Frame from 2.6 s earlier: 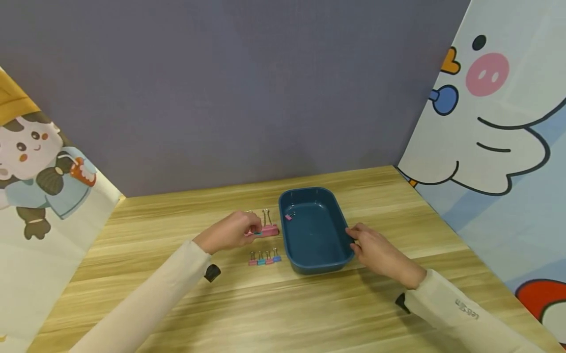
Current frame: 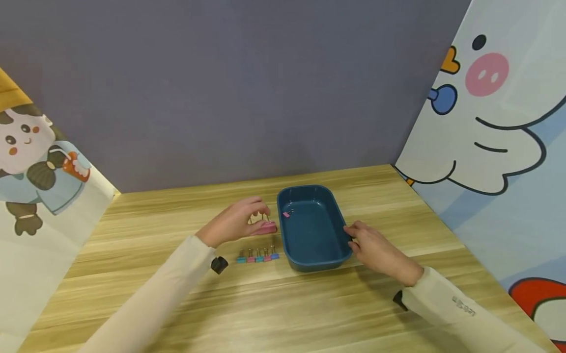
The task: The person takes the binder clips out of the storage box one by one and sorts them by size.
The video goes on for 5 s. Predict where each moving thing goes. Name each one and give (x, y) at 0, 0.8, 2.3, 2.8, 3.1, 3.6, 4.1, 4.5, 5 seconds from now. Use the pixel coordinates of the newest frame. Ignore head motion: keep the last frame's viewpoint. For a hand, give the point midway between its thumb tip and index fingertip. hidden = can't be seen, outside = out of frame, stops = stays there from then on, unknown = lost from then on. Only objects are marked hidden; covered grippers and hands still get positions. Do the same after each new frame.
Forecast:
left hand: (269, 223) (294, 213) (293, 214) (296, 213) (295, 215) (302, 213) (307, 214) (292, 215) (268, 228)

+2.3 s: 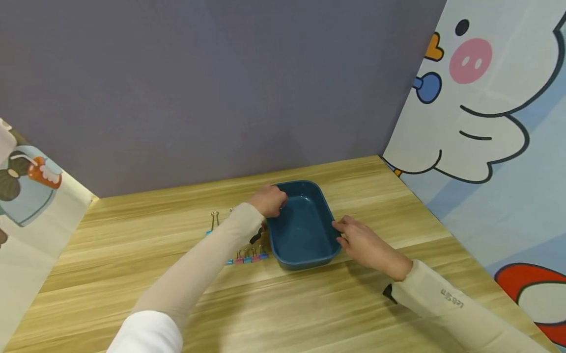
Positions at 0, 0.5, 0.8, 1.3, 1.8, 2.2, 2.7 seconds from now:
left hand: (281, 211) (284, 210) (283, 212) (290, 210) (295, 211) (279, 213) (254, 228)

